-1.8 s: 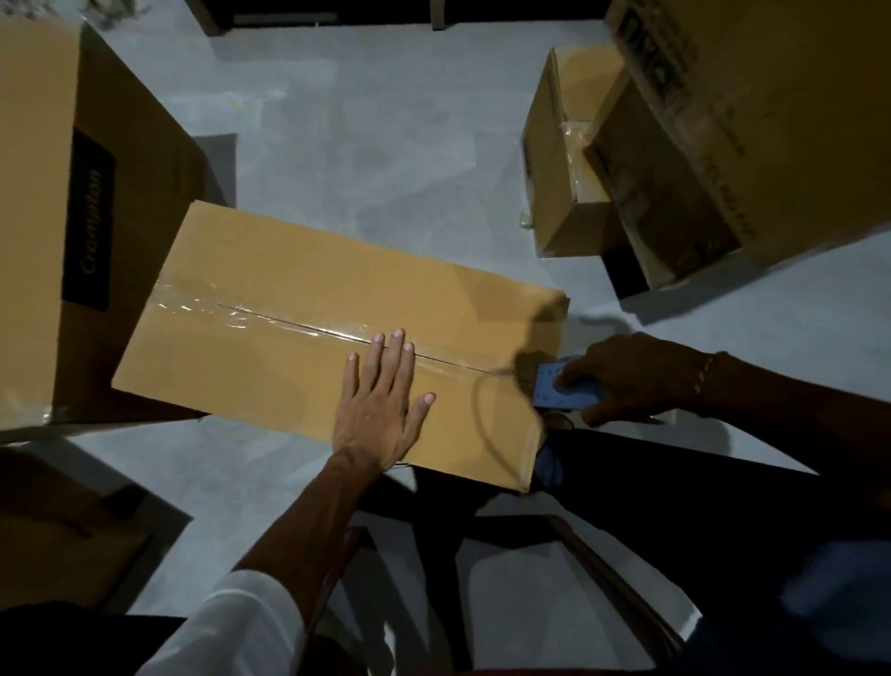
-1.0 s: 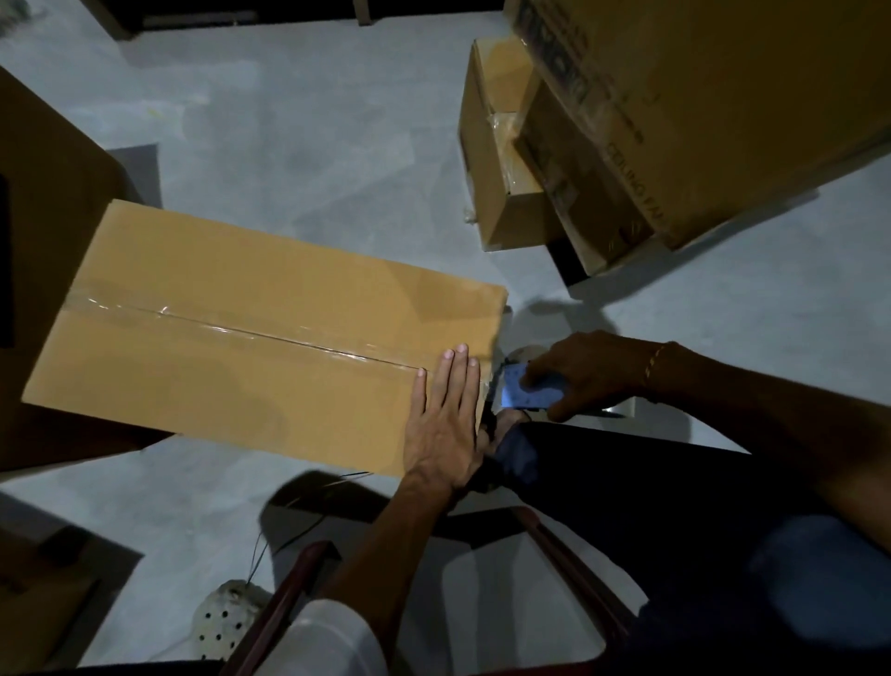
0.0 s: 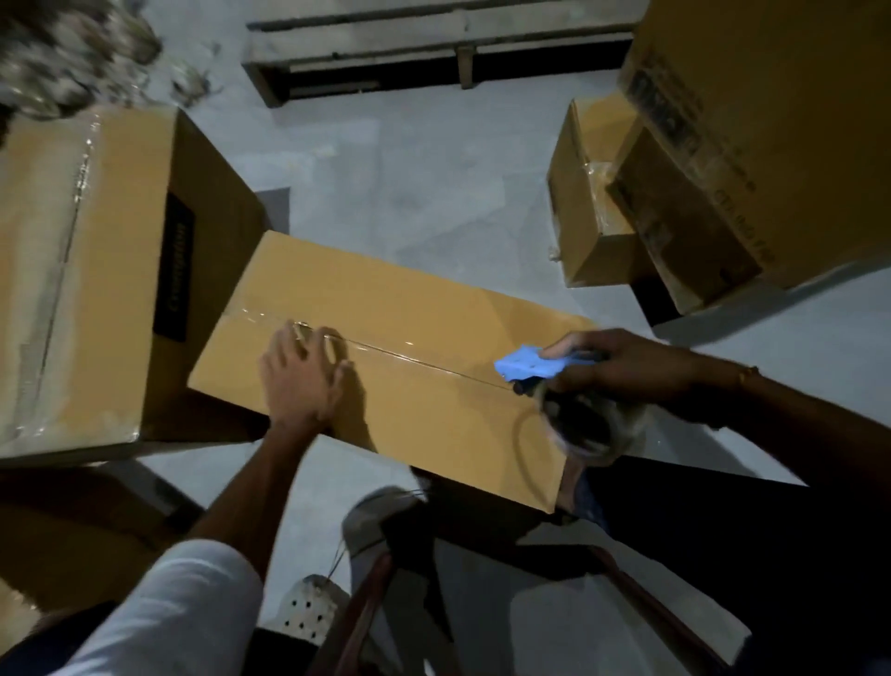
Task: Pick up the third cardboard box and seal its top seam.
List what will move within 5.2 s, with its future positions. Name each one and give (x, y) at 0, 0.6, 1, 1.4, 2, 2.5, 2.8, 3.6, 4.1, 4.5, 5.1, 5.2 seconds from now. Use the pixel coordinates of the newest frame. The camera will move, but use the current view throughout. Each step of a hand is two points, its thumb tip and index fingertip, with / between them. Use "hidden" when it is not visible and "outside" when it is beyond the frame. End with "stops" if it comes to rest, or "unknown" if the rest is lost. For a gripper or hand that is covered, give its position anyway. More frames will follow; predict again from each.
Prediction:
brown cardboard box with taped seam: (397, 362) (406, 363) (379, 321) (453, 298) (451, 310) stops
blue tape dispenser with clear tape: (564, 390) (463, 449) (418, 349) (445, 366) (417, 420) (447, 472) (482, 496) (466, 495) (480, 489) (476, 490) (487, 485) (491, 487)
left hand: (343, 362)/(319, 336) (260, 350)/(223, 353) (285, 436)/(282, 473) (434, 459)/(443, 489) (367, 397)/(380, 393) (296, 414)/(302, 431) (315, 441)/(328, 449) (319, 428)/(323, 437) (322, 432)/(328, 435) (321, 430)/(324, 434) (414, 435)/(351, 409) (413, 436)/(350, 408)
right hand: (555, 381)/(546, 367) (471, 434)/(466, 412) (417, 334)/(413, 313) (450, 346)/(431, 329) (431, 452)/(393, 400) (470, 512)/(426, 448) (494, 529)/(458, 470) (462, 534)/(460, 473) (478, 532)/(462, 471) (476, 532)/(464, 471) (487, 523)/(467, 471) (494, 526)/(476, 474)

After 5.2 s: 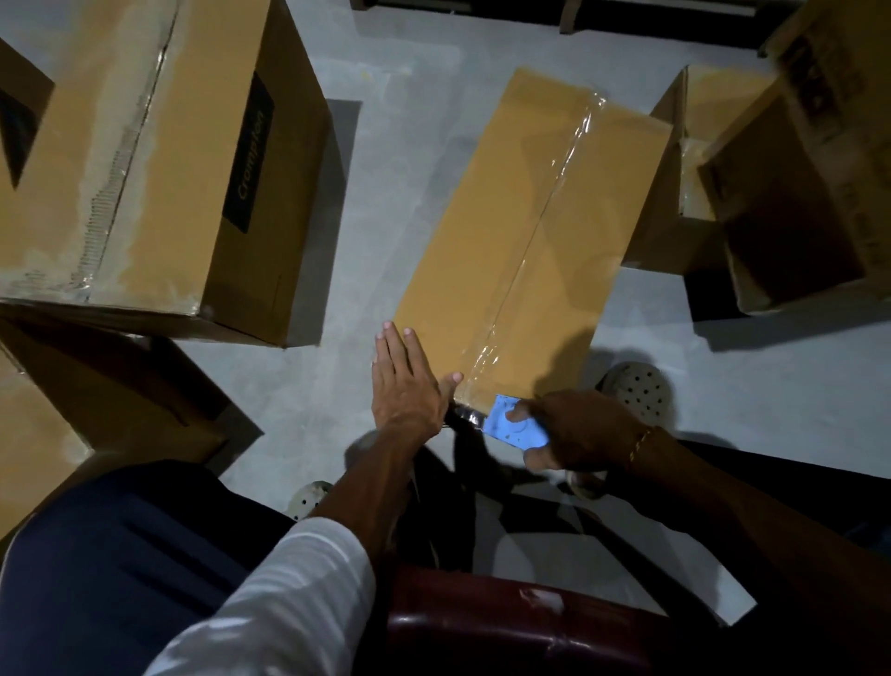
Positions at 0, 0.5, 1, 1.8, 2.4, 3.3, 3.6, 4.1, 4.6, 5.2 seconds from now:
brown cardboard box with taped seam: (529, 251) (529, 251) (529, 251) (520, 249) (365, 364) (393, 363) stops
blue tape dispenser with clear tape: (526, 428) (585, 454) (618, 400) (577, 302) (397, 420) (579, 364) (599, 356) (623, 342) (581, 309) (575, 303)
left hand: (455, 368)/(398, 330) (455, 372)/(402, 332) (512, 417)/(496, 340) (463, 253)/(431, 235) (316, 338)/(280, 314) (511, 256)/(514, 297) (513, 301)/(533, 306) (460, 168)/(457, 190) (464, 196)/(467, 202) (463, 194)/(469, 194)
right hand: (524, 462)/(512, 414) (579, 477)/(574, 441) (595, 384)/(606, 378) (594, 281)/(581, 270) (403, 402)/(386, 401) (585, 357)/(560, 306) (592, 372)/(584, 314) (616, 390)/(618, 324) (576, 329)/(567, 298) (563, 318)/(564, 291)

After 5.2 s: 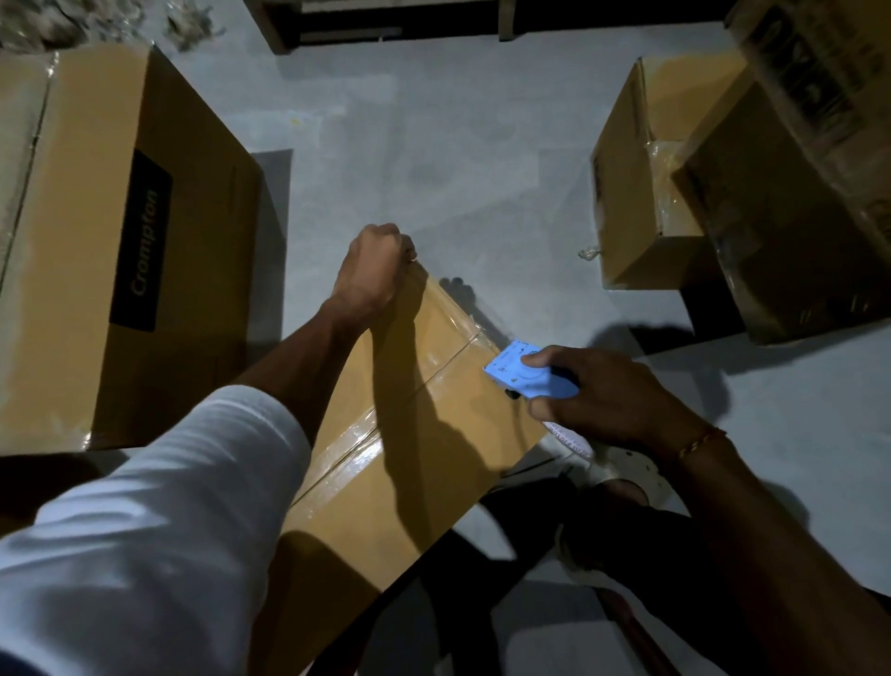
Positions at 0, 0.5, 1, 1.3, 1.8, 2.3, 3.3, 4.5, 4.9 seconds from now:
blue tape dispenser with clear tape: (537, 382) (537, 381) (535, 381) (537, 381) (558, 408) (600, 447) (610, 462) (611, 440) (606, 388)
left hand: (397, 251)/(406, 248) (395, 262)/(400, 248) (385, 249)/(376, 269) (432, 277)/(405, 247) (472, 329)/(420, 280) (474, 330)/(420, 280) (482, 337)/(424, 288) (497, 337)/(473, 325) (451, 281)/(428, 278)
right hand: (522, 409)/(524, 363) (521, 409)/(523, 362) (524, 407)/(524, 363) (522, 409)/(525, 366) (538, 433)/(543, 388) (579, 469)/(576, 418) (582, 479)/(588, 442) (582, 469)/(594, 423) (580, 421)/(580, 362)

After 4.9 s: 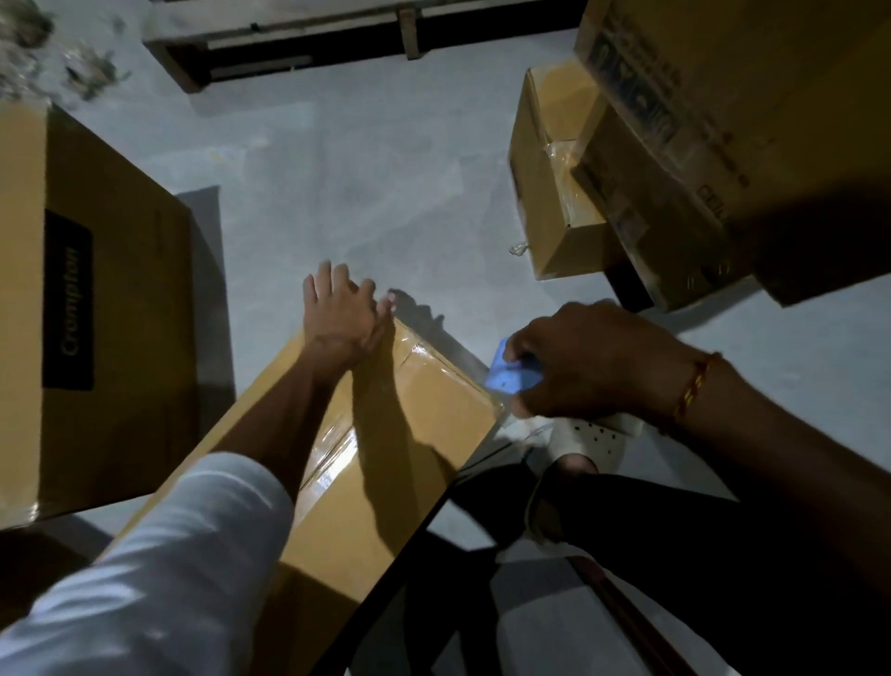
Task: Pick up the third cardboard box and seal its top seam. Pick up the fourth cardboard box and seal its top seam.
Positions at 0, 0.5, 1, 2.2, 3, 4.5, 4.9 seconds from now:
brown cardboard box with taped seam: (313, 481) (313, 481) (212, 522) (115, 498) (46, 426) (21, 460) (21, 460)
blue tape dispenser with clear tape: (522, 374) (547, 353) (536, 352) (426, 372) (450, 340) hidden hidden
brown cardboard box with loose flaps: (752, 125) (752, 125) (752, 125) (752, 125) (752, 125) (752, 125) outside
left hand: (385, 295)/(366, 295) (510, 408)/(505, 401) (400, 376)/(401, 320) (275, 444)/(270, 372) (213, 411)/(192, 391) outside outside
right hand: (500, 406)/(500, 353) (521, 374)/(523, 329) (511, 385)/(507, 331) (414, 407)/(404, 352) (437, 369)/(425, 318) unknown

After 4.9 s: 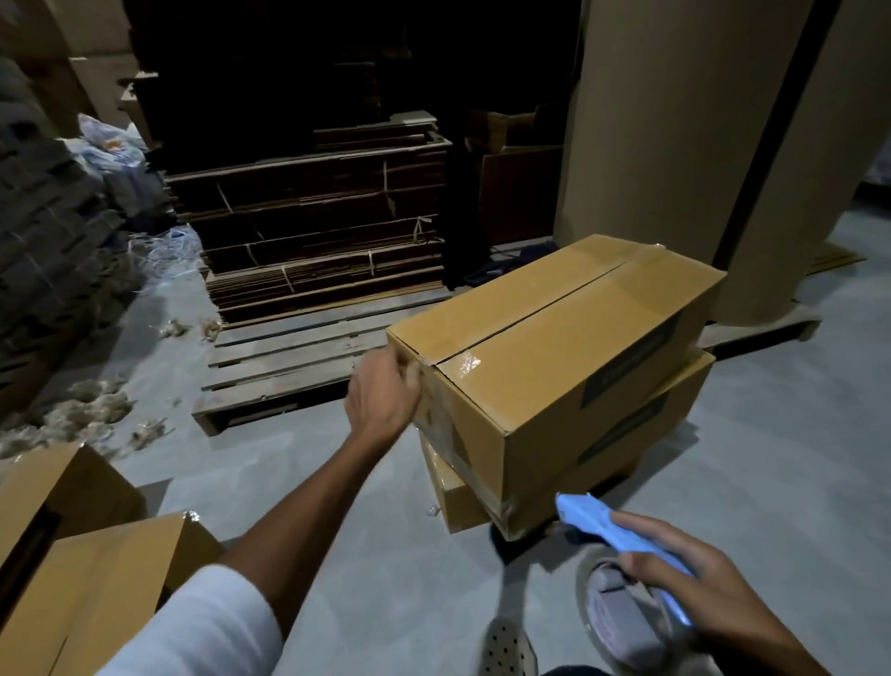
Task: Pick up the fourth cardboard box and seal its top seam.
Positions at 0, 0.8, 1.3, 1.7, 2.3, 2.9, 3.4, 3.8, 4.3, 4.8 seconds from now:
blue tape dispenser with clear tape: (626, 571) (565, 394) (298, 547) outside outside outside (339, 609) (309, 587) (426, 513) (411, 515)
brown cardboard box with loose flaps: (557, 348) (519, 357) (293, 445) (194, 574) (267, 638) (354, 590) (363, 589) (320, 629) (322, 637) (313, 656)
left hand: (415, 359)/(405, 359) (396, 343)/(385, 349) (66, 484)/(44, 501) outside outside outside outside/(374, 654) outside (444, 600)/(448, 556) (434, 551)/(456, 559)
right hand: (604, 572)/(604, 530) (594, 383)/(576, 357) (308, 528)/(315, 453) outside/(188, 594) outside/(281, 673) (323, 656)/(345, 632) (342, 584)/(337, 567) (308, 563)/(304, 547) (408, 512)/(418, 488) (401, 515)/(404, 490)

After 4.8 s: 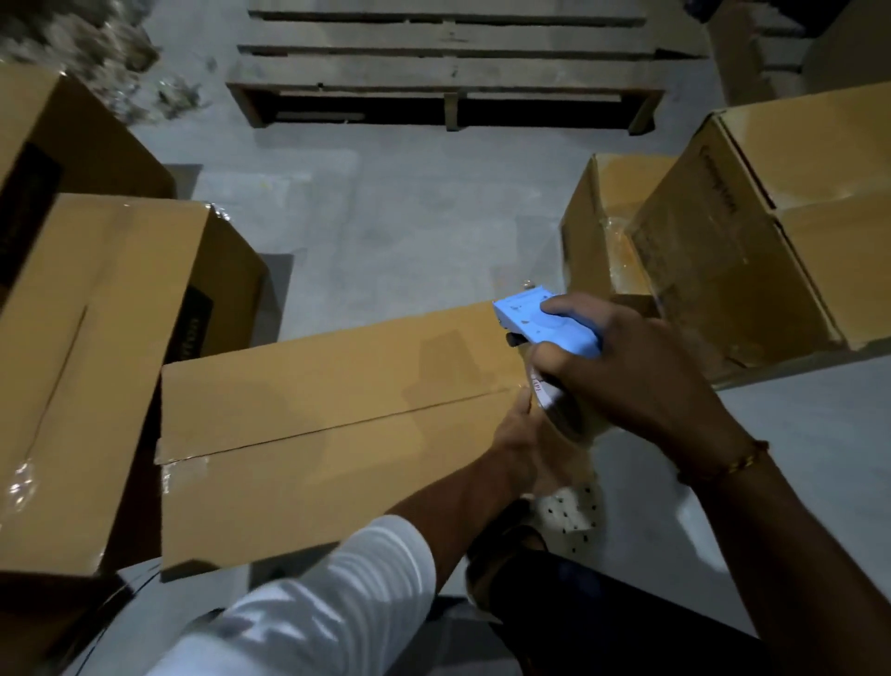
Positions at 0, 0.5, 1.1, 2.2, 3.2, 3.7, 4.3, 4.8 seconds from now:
blue tape dispenser with clear tape: (550, 348) (419, 413) (249, 475) (245, 470) (272, 453) stops
left hand: (536, 383)/(556, 397) (379, 425)/(411, 455) (211, 408)/(243, 435) (108, 451)/(125, 455) (116, 457)/(135, 455) (123, 458)/(139, 451) (140, 461)/(131, 449) (149, 464)/(154, 458)
right hand: (538, 348)/(541, 299) (415, 421)/(391, 373) (275, 520)/(223, 459) (268, 502)/(226, 456) (285, 477)/(251, 432) (279, 476)/(252, 435) (278, 476)/(253, 435) (275, 485)/(256, 443)

